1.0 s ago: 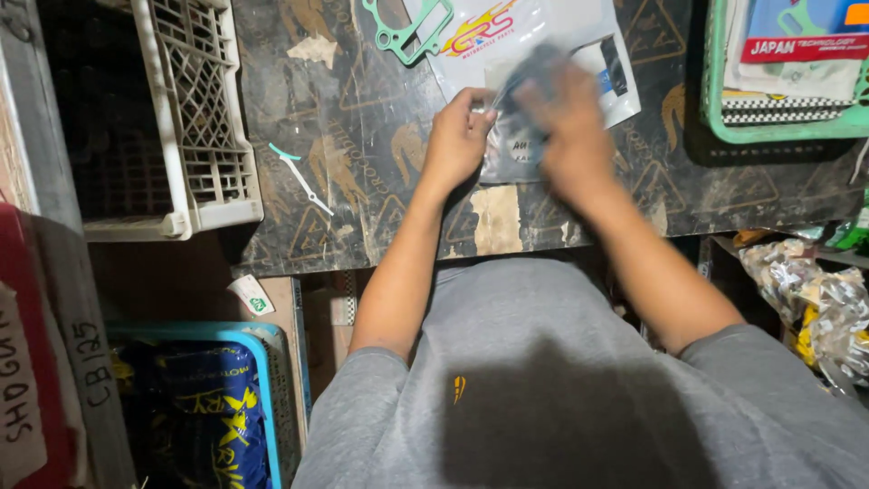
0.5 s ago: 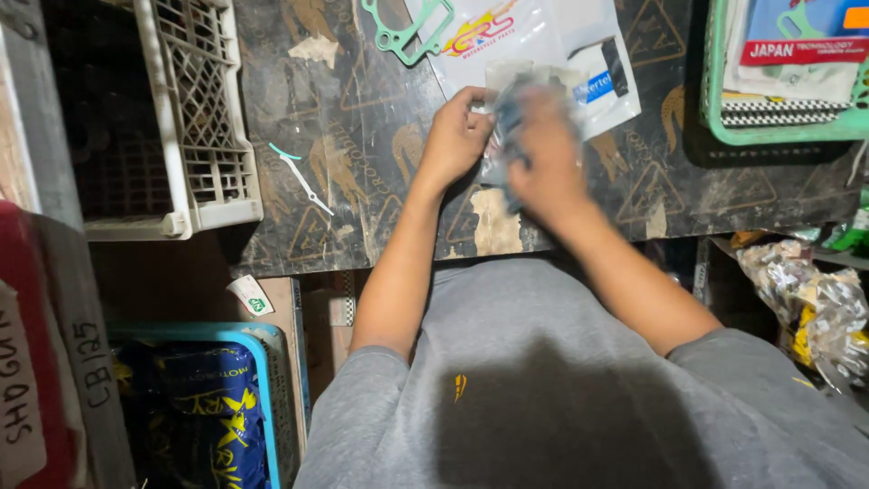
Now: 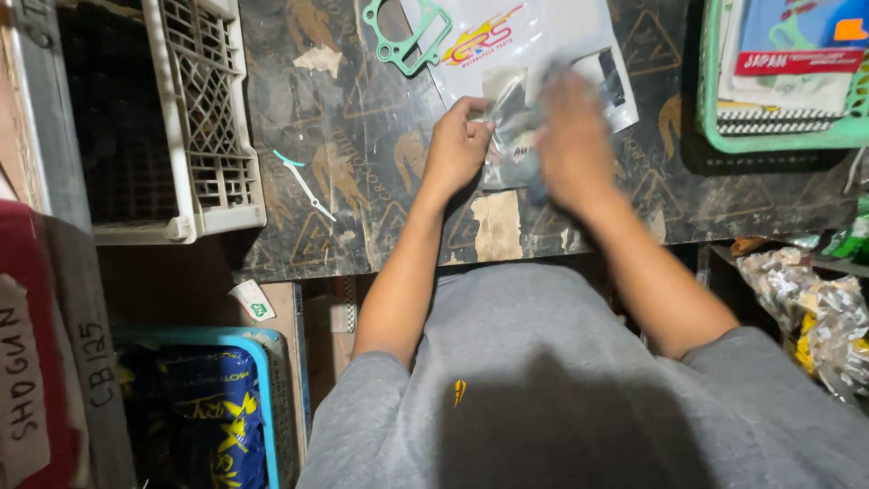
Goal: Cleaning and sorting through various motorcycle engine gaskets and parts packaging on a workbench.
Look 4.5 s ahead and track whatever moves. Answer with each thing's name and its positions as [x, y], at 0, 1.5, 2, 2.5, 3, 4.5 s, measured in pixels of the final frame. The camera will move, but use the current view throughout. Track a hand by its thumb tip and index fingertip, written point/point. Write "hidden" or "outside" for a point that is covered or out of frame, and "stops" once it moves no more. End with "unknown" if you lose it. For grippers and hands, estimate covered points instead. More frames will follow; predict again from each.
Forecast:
blue-grey cleaning rag: [557, 122] [536, 125] [516, 152] [600, 126] [641, 164] [609, 153]
clear gasket packet with handwritten label: [519, 130] [521, 125] [540, 118] [538, 124] [585, 85] hidden
left hand: [489, 129]/[491, 107] [491, 125]/[499, 104] [483, 122]/[499, 101] [490, 122]/[501, 101] [517, 91]/[515, 64] [504, 85]/[500, 58]
right hand: [528, 134]/[535, 88] [524, 145]/[534, 107] [500, 162]/[500, 116] [572, 139]/[587, 94] [593, 150]/[593, 120] [629, 138]/[615, 102]

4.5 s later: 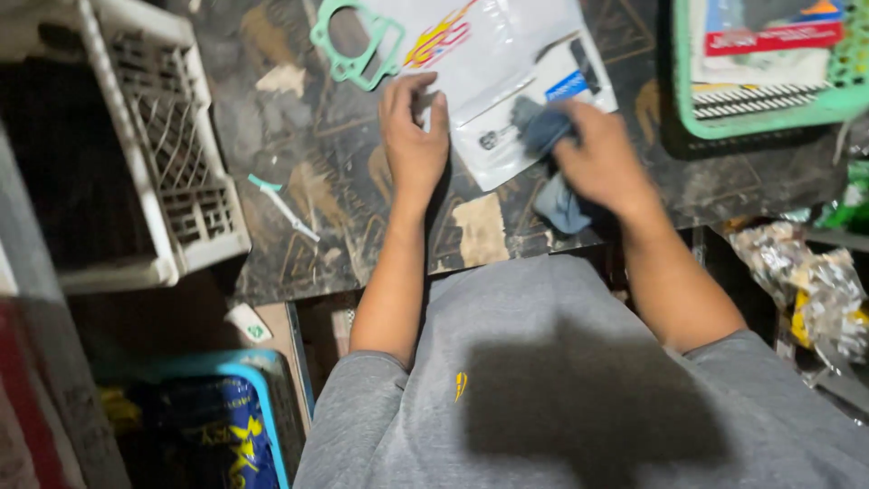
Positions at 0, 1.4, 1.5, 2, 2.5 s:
blue-grey cleaning rag: [554, 160] [579, 152] [586, 132] [487, 76] [422, 97]
white GRS parts bag: [445, 38] [469, 104] [467, 100] [463, 110] [475, 98]
green cylinder gasket: [356, 41] [365, 86] [363, 87] [350, 79] [350, 79]
left hand: [443, 104]/[435, 79] [438, 144]/[450, 137] [441, 156]/[453, 147] [425, 147]/[415, 105] [434, 157]/[424, 125]
right hand: [571, 144]/[552, 111] [572, 117]/[574, 107] [585, 104]/[591, 90] [487, 110]/[495, 69] [435, 138]/[425, 86]

